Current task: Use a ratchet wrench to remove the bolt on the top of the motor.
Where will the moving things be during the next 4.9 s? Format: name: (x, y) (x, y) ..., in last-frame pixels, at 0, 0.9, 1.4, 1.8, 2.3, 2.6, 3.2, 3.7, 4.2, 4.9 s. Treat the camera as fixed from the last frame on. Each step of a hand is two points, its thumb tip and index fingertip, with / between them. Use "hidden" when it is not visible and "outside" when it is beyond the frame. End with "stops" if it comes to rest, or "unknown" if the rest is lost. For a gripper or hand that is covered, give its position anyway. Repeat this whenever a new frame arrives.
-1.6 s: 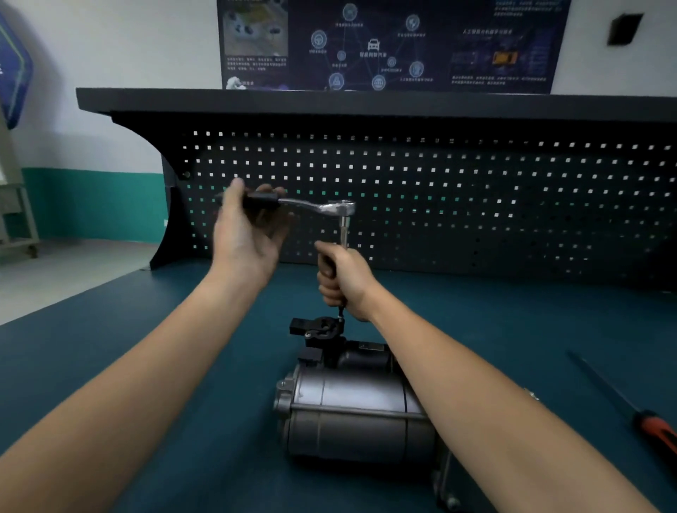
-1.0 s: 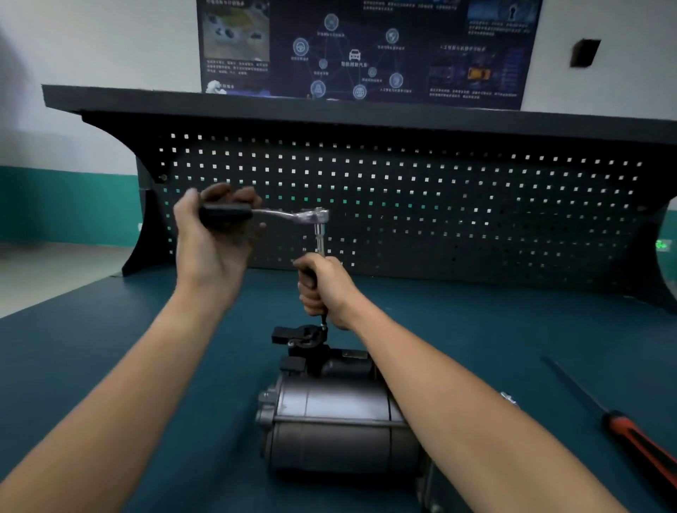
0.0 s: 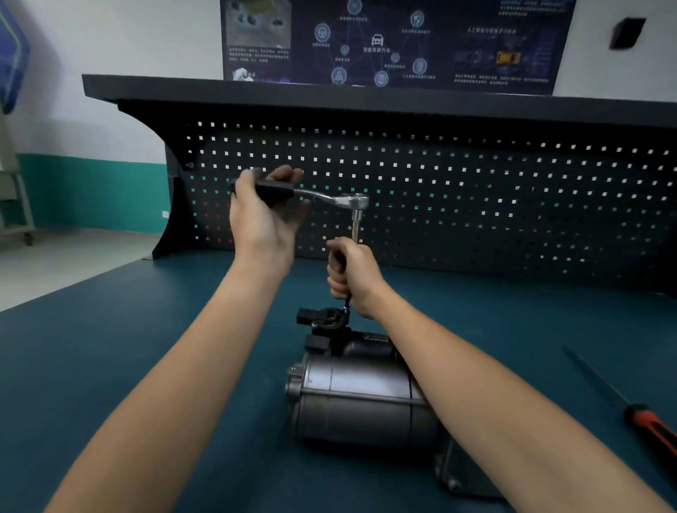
left hand: (255, 171)/(269, 171) (249, 180)/(271, 177) (320, 228)/(310, 196) (260, 167)/(278, 168) (294, 170)/(289, 177) (252, 173)/(258, 179) (260, 180)/(274, 180) (264, 170)/(272, 172) (306, 186)/(296, 187) (275, 175)/(297, 178)

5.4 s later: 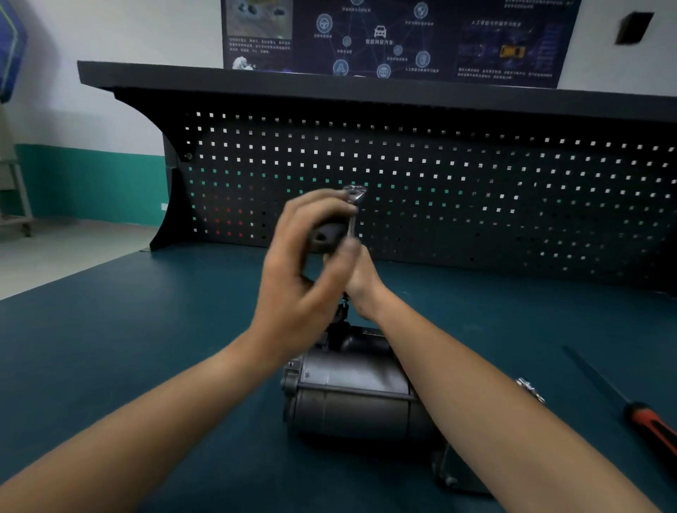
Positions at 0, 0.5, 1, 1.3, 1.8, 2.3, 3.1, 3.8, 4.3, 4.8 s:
ratchet wrench with black handle and extension bar: (351, 196) (337, 188) (329, 187) (337, 222) (328, 188) (335, 191) (316, 191) (340, 187) (333, 185) (356, 185)
left hand: (352, 233)/(358, 207) (286, 163)/(294, 161) (255, 164)/(279, 166) (369, 221)/(366, 212) (270, 165)/(289, 172) (275, 172)/(276, 170) (269, 163)/(282, 168) (279, 161)/(291, 154) (249, 158)/(270, 156) (338, 165)/(347, 159)
right hand: (327, 237)/(330, 262) (333, 220)/(346, 254) (328, 224)/(344, 257) unknown

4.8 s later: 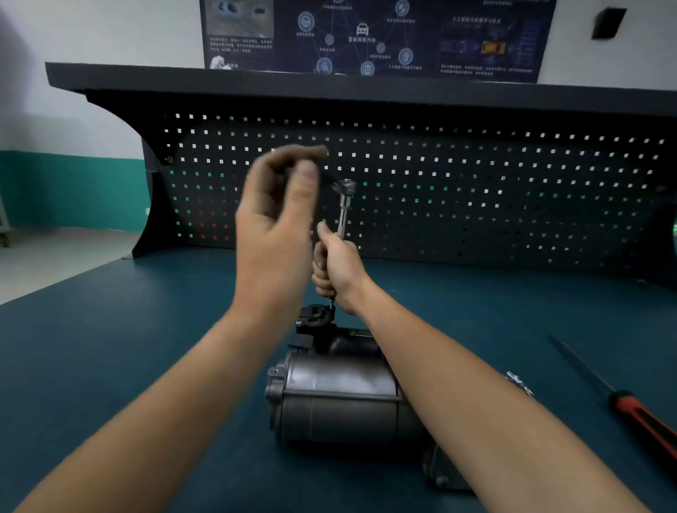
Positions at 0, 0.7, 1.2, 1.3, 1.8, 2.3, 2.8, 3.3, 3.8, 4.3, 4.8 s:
ratchet wrench with black handle and extension bar: (335, 185) (324, 185) (311, 185) (309, 186) (318, 187) (300, 189) (329, 190) (316, 184) (338, 195) (318, 184) (335, 197)
left hand: (313, 166)/(321, 160) (264, 146)/(265, 152) (230, 162)/(249, 162) (244, 166)/(259, 166) (311, 178)/(306, 184) (229, 167)/(254, 163) (325, 200)/(328, 193) (261, 154)/(288, 159) (310, 198)/(307, 184) (252, 152)/(280, 158) (329, 214)/(326, 200)
right hand: (317, 224)/(317, 260) (311, 230)/(325, 261) (305, 238)/(324, 266) (303, 238)/(323, 266) (301, 227)/(306, 251) (303, 216)/(324, 252) (308, 214)/(307, 243) (311, 213)/(327, 252) (318, 210)/(317, 248) (311, 213)/(326, 251) (319, 212)/(318, 250)

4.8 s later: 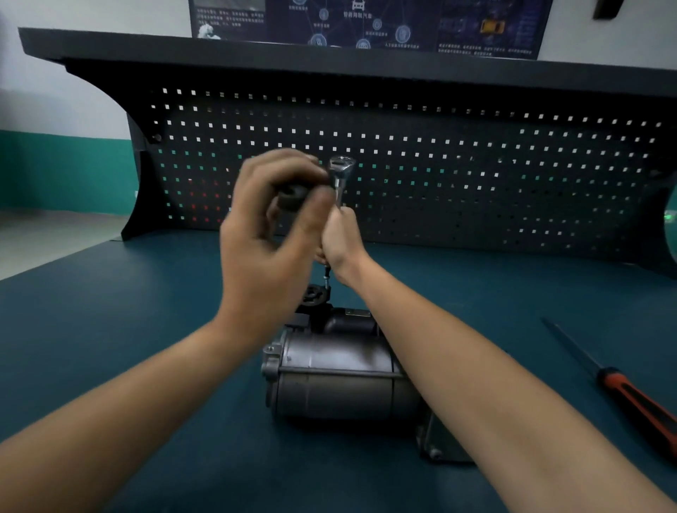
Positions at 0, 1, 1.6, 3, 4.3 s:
ratchet wrench with black handle and extension bar: (332, 171) (320, 170) (307, 160) (313, 171) (299, 162)
left hand: (327, 185)/(324, 169) (312, 182)/(319, 176) (213, 128)/(244, 131) (347, 173)/(362, 164) (221, 126)/(243, 131)
right hand: (315, 190)/(314, 228) (310, 201)/(314, 229) (307, 197)/(323, 228) (298, 201)/(293, 229) (296, 200)/(316, 243)

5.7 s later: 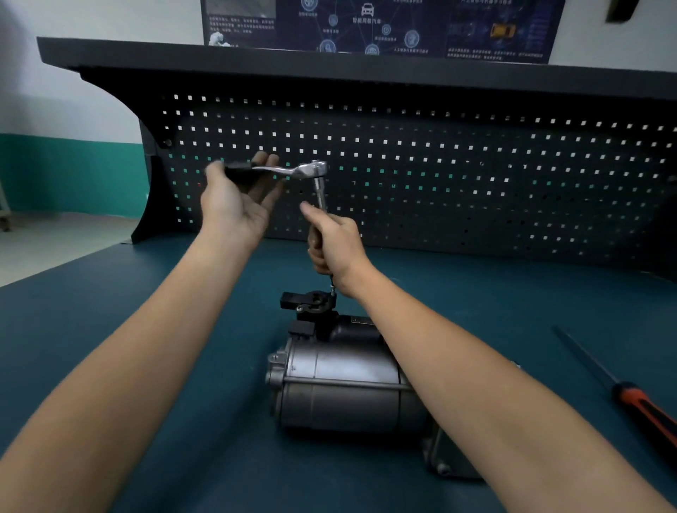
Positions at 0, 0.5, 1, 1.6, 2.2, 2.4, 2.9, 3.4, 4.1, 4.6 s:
ratchet wrench with black handle and extension bar: (294, 171) (325, 170) (373, 173) (434, 177) (411, 177) (405, 179) (419, 186) (400, 189) (352, 192) (319, 192)
small silver bolt: hidden hidden (333, 294) (318, 268) (299, 235) (244, 285) (164, 335) (169, 347) stops
left hand: (224, 161)/(250, 159) (355, 162)/(338, 148) (327, 172)/(322, 140) (328, 275)/(335, 275) (287, 221)/(298, 218) (234, 284)/(243, 281) (160, 331)/(166, 327) (163, 318)/(163, 327) (148, 240)/(174, 244) (425, 148)/(420, 132)
right hand: (301, 205)/(321, 238) (312, 205)/(303, 240) (321, 195)/(323, 231) (371, 190)/(362, 223) (360, 200)/(352, 232) (352, 202)/(346, 235) (359, 202)/(352, 234) (339, 202)/(330, 238) (302, 214)/(298, 254) (297, 245)/(296, 256)

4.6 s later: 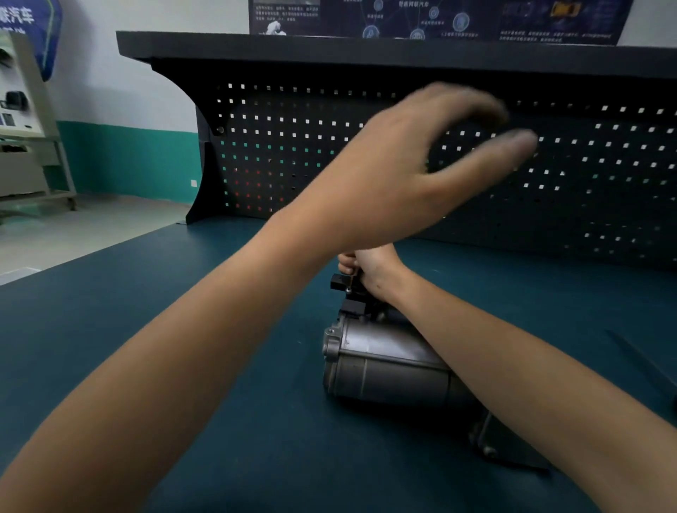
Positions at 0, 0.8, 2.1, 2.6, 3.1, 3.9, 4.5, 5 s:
ratchet wrench with black handle and extension bar: (376, 177) (321, 175) (326, 168) (321, 169) (331, 173) (331, 176) (329, 176) (336, 171)
left hand: (509, 130)/(499, 116) (244, 135)/(252, 147) (232, 112)/(244, 143) (237, 127)/(241, 150) (247, 129)/(247, 156) (251, 110)/(276, 135) (244, 109)/(266, 130) (255, 113)/(278, 130)
right hand: (348, 229)/(349, 239) (330, 220)/(332, 241) (335, 214)/(346, 239) (332, 220)/(343, 245) (333, 225)/(331, 246) (328, 202)/(339, 238) (321, 207)/(341, 238) (322, 204)/(348, 236)

